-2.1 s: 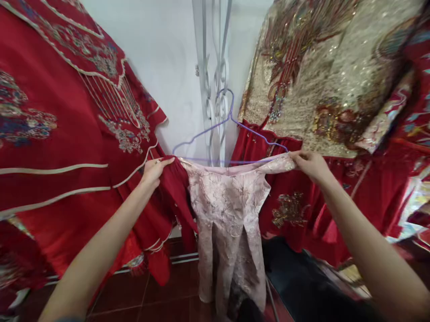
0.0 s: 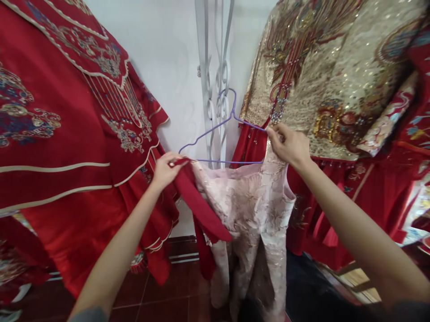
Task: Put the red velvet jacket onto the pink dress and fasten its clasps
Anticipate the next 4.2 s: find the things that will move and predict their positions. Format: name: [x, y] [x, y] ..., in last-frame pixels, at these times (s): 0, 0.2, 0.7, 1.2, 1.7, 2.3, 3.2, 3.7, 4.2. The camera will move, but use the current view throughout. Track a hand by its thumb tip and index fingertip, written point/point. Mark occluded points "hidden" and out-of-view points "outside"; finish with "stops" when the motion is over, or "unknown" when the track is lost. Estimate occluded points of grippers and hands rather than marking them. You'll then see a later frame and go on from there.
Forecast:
pink floral dress: [247, 225] [233, 224] [237, 224] [241, 226] [240, 229] [237, 227] [237, 221] [242, 215] [240, 216]
red velvet jacket: [200, 213] [177, 206] [178, 198] [181, 203] [176, 203] [182, 189] [176, 184] [205, 152] [206, 152]
purple clothes hanger: [233, 122] [233, 121] [233, 121] [233, 121] [234, 121] [233, 120] [230, 123] [231, 122] [224, 125]
left hand: [187, 162]/[186, 162] [167, 163]/[165, 161] [177, 159]/[174, 156] [181, 163]/[178, 161] [180, 163]/[177, 161] [194, 144]/[192, 141] [171, 138]/[166, 136] [212, 127]/[209, 128] [206, 137]/[206, 139]
right hand: [268, 132]/[270, 135] [267, 132]/[270, 135] [269, 129]/[272, 134] [269, 129]/[271, 133] [269, 129]/[271, 133] [269, 129]/[270, 135] [262, 130]/[267, 140] [270, 128]/[269, 140] [254, 157]/[235, 155]

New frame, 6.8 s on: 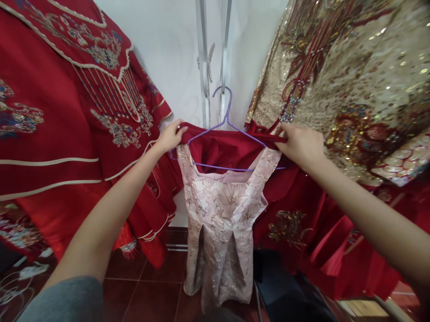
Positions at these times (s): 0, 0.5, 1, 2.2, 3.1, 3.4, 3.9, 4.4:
red velvet jacket: [227, 150] [226, 154] [225, 154] [228, 176] [227, 180] stops
left hand: [187, 128]/[187, 128] [169, 145]/[168, 140] [186, 153]/[181, 154] [222, 175]/[222, 168] [221, 171]/[224, 167] [223, 170]/[224, 167] [227, 174]/[226, 169] [225, 174]/[227, 169]
right hand: [276, 140]/[279, 135] [296, 146]/[295, 138] [267, 168]/[269, 161] [231, 170]/[234, 162] [231, 170]/[232, 166] [232, 170]/[232, 166] [229, 169]/[230, 166] [228, 170]/[231, 164]

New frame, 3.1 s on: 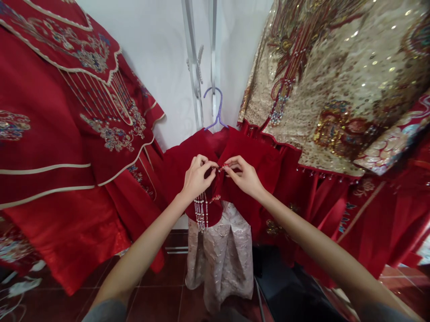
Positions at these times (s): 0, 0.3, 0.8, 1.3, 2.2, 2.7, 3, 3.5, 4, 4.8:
left hand: [215, 170]/[218, 166] [217, 169]/[218, 167] [221, 173]/[220, 168] [220, 173]/[221, 168] [212, 180]/[216, 180] [219, 177]/[227, 172] [201, 201]/[215, 191] [199, 198]/[203, 191] [191, 185]/[195, 183] [199, 188]/[197, 183]
right hand: [225, 168]/[226, 165] [226, 168]/[226, 165] [223, 168]/[224, 165] [222, 169]/[225, 163] [219, 203]/[224, 186] [257, 187]/[258, 177] [220, 206]/[216, 185] [204, 197]/[207, 190] [204, 191]/[208, 188] [203, 184]/[202, 182]

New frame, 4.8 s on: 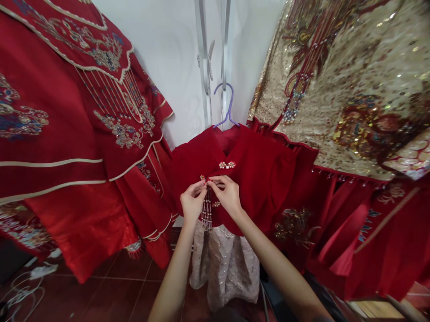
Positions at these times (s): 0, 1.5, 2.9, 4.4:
left hand: [207, 187]/[204, 181] [224, 215]/[222, 204] [217, 215]/[215, 211] [208, 214]/[208, 211]
right hand: [211, 183]/[209, 180] [249, 201]/[249, 198] [228, 211]/[225, 208] [237, 209]/[233, 206]

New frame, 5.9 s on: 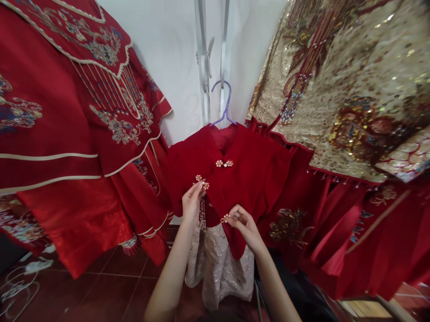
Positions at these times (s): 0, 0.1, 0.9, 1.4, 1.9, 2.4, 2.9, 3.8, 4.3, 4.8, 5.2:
pink floral dress: [219, 261] [219, 261] [219, 261] [219, 261] [219, 261] [219, 261] [219, 261] [224, 228] [224, 227] [228, 228] [220, 237]
red velvet jacket: [227, 181] [227, 180] [231, 180] [231, 181] [228, 182] [244, 171] [230, 152] [164, 189] [173, 204] [185, 200] [171, 207]
left hand: [202, 184]/[202, 181] [202, 184]/[202, 181] [224, 169]/[227, 161] [225, 166]/[228, 166] [208, 166]/[203, 151] [183, 152]/[182, 147] [181, 152]/[177, 150] [156, 155]/[156, 155] [183, 152]/[187, 152] [177, 144]/[177, 142] [166, 171]/[165, 169]
right hand: [228, 218]/[232, 218] [227, 218]/[230, 219] [247, 227]/[247, 223] [254, 210]/[253, 207] [205, 174]/[223, 156] [216, 193]/[224, 161] [243, 175]/[277, 161] [264, 146]/[265, 147] [266, 147]/[263, 147] [282, 140]/[278, 140] [286, 175]/[281, 176]

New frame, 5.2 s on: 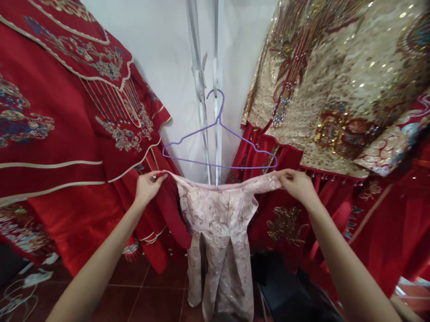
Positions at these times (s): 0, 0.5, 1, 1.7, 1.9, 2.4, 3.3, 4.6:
pink floral dress: [219, 236] [256, 247] [263, 243] [252, 243] [245, 240] [222, 237] [227, 234] [225, 231]
red velvet jacket: [172, 210] [214, 234] [212, 228] [213, 234] [204, 227] [153, 210] [173, 198] [192, 157]
left hand: [166, 175]/[165, 173] [219, 179]/[227, 180] [215, 183]/[221, 184] [228, 183]/[232, 184] [199, 173]/[203, 174] [157, 170]/[157, 168] [183, 154]/[185, 152] [197, 137]/[195, 137]
right hand: [280, 175]/[275, 176] [283, 162]/[279, 164] [317, 150]/[313, 151] [259, 141]/[257, 141] [260, 141]/[259, 145] [259, 140]/[261, 148] [263, 139]/[265, 146] [209, 167]/[214, 166]

